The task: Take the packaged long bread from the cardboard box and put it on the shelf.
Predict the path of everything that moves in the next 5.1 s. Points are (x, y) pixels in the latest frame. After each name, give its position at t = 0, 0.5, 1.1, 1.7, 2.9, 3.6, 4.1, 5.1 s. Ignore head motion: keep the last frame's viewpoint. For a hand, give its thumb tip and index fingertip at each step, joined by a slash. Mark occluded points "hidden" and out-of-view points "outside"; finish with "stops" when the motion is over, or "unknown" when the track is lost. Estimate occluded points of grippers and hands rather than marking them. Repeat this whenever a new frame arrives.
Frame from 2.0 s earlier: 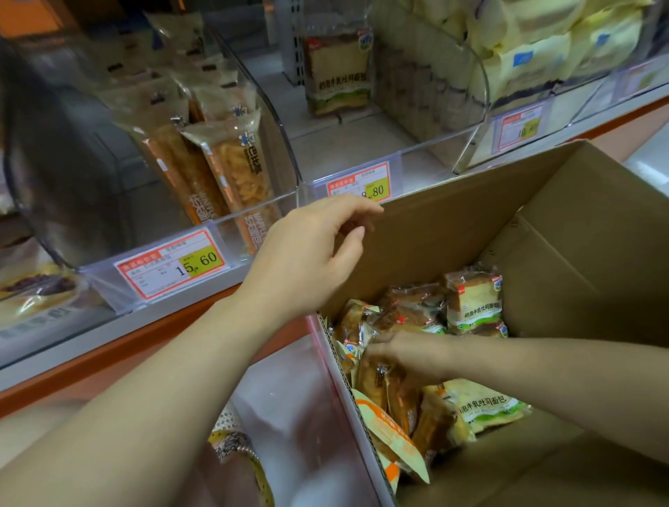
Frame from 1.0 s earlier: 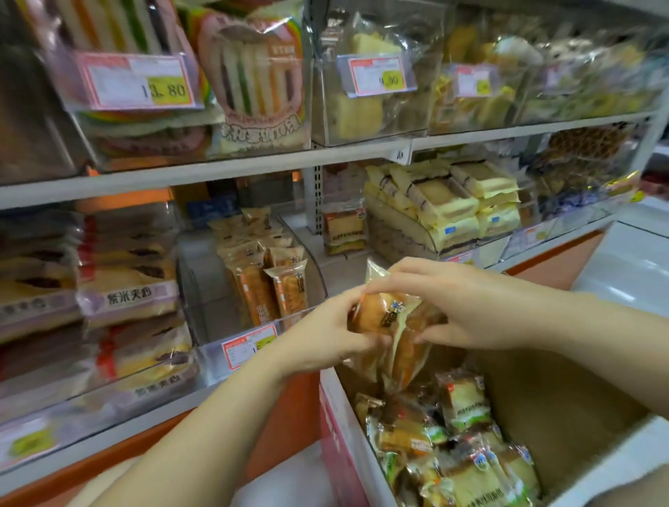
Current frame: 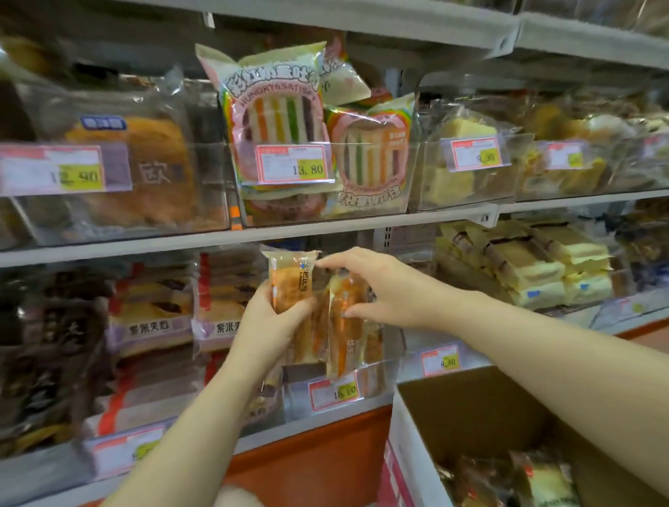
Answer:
long bread in clear wrapper: (294, 305) (288, 312) (318, 341) (309, 330) (288, 314) (261, 296) (285, 290) (296, 342)
long bread in clear wrapper: (345, 326) (345, 320) (350, 332) (344, 334) (322, 303) (308, 317) hidden hidden
left hand: (318, 294)/(307, 275) (308, 300)/(293, 281) (330, 324)/(331, 318) (322, 315)/(327, 313) (308, 297)/(299, 287) (266, 278)/(254, 266) (296, 278)/(279, 264) (277, 312)/(275, 308)
right hand: (340, 311)/(310, 257) (333, 296)/(320, 266) (343, 330)/(323, 303) (343, 329)/(323, 305) (312, 288)/(296, 278) (297, 297)/(291, 301) (310, 279)/(294, 244) (290, 338)/(282, 316)

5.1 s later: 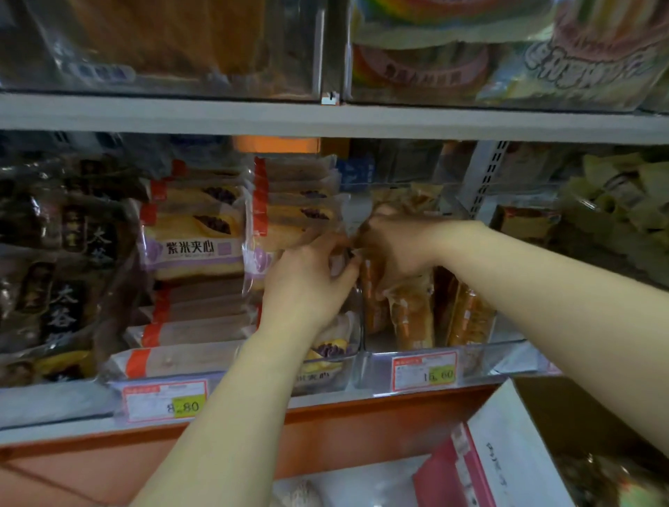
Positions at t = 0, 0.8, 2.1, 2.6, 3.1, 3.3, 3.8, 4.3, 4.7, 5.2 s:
long bread in clear wrapper: (372, 293) (361, 237) (360, 237) (362, 236) (362, 236) (362, 236) (362, 236) hidden hidden hidden
left hand: (360, 255)/(356, 247) (337, 241)/(335, 228) (340, 250)/(334, 227) (344, 241)/(340, 226) (430, 301)/(436, 264) (439, 320)/(437, 263) (440, 314)/(428, 252) (544, 316)/(554, 254) outside outside
right hand: (367, 288)/(356, 256) (359, 225)/(347, 201) (362, 210)/(357, 183) (375, 227)/(381, 222) (482, 299)/(463, 261) (487, 295)/(466, 260) (490, 293)/(466, 251) (648, 410)/(615, 360) outside outside

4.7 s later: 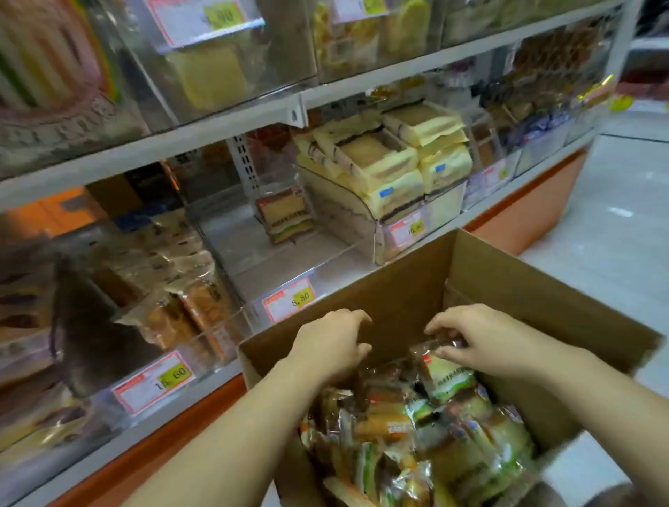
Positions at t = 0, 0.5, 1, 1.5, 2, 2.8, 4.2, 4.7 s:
long bread in clear wrapper: (385, 418) (392, 421) (400, 425) (467, 339) (498, 350) (487, 364) (47, 305) (22, 283)
long bread in clear wrapper: hidden outside outside outside outside (426, 497) outside outside
long bread in clear wrapper: hidden (445, 505) (445, 505) (445, 505) (445, 505) (451, 488) outside outside
left hand: (372, 338)/(374, 311) (412, 419)/(414, 402) (384, 435)/(389, 402) (456, 361)/(466, 326) (423, 444)/(415, 414) (431, 456)/(427, 449) outside outside
right hand: (429, 349)/(415, 328) (507, 372)/(485, 334) (498, 372)/(477, 334) (478, 334)/(481, 287) (491, 348)/(497, 330) (480, 353)/(484, 335) (45, 288)/(37, 229) (42, 280)/(19, 244)

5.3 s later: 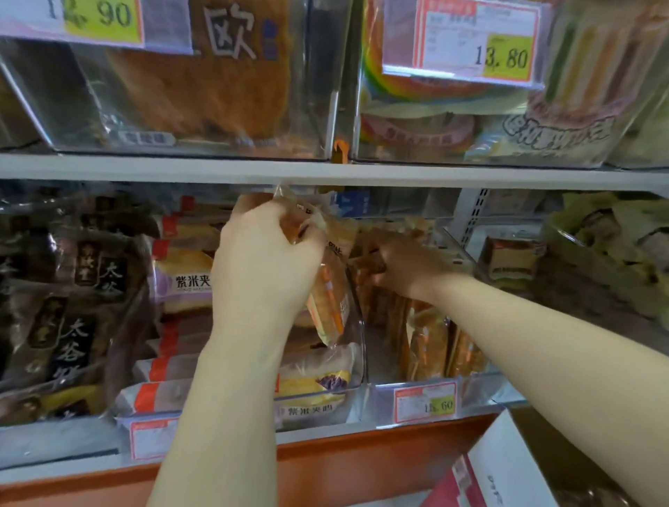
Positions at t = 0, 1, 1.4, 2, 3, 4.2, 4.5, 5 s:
long bread in clear wrapper: (326, 293) (377, 276) (356, 264) (353, 262) (392, 304) (383, 324) (383, 324) hidden
long bread in clear wrapper: (337, 238) (391, 233) (377, 326) (375, 309) hidden hidden hidden hidden
left hand: (314, 212)/(312, 219) (391, 262)/(393, 263) (369, 247)/(371, 248) (361, 243)/(368, 240) (396, 259)/(404, 245) (602, 414)/(608, 401) outside unknown
right hand: (367, 272)/(357, 243) (386, 268)/(371, 224) (365, 290)/(345, 257) (367, 280)/(364, 261) (384, 293)/(381, 252) (643, 461)/(636, 439) outside outside

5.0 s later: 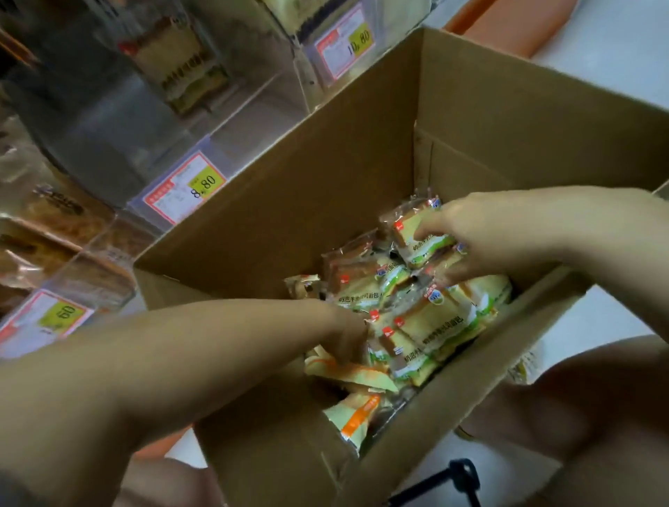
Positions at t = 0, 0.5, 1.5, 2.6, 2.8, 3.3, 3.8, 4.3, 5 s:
long bread in clear wrapper: (353, 373) (389, 350) (422, 258) outside outside outside outside outside hidden
long bread in clear wrapper: hidden (321, 354) (328, 350) outside outside outside outside outside outside
right hand: (430, 284)/(403, 235) (432, 296)/(404, 248) (432, 267)/(422, 227) (87, 234)/(57, 115) outside outside outside outside outside

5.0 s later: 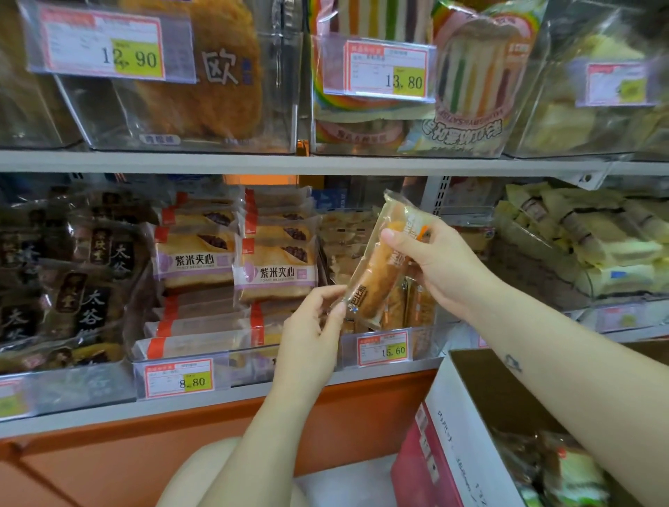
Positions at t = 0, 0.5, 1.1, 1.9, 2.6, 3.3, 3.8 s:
long bread in clear wrapper: (385, 259) (377, 254) (355, 255) (364, 309) (362, 309) (352, 310) (352, 310)
left hand: (344, 302)/(356, 287) (357, 304)/(340, 268) (359, 243)/(349, 207) (360, 331)/(356, 298) (357, 332)/(360, 290) (501, 359)/(498, 352) (477, 349)/(483, 347)
right hand: (381, 233)/(388, 216) (385, 227)/(414, 203) (421, 259)/(418, 246) (399, 300)/(382, 264) (402, 300)/(395, 284) (534, 383)/(528, 371) (474, 453)/(457, 416)

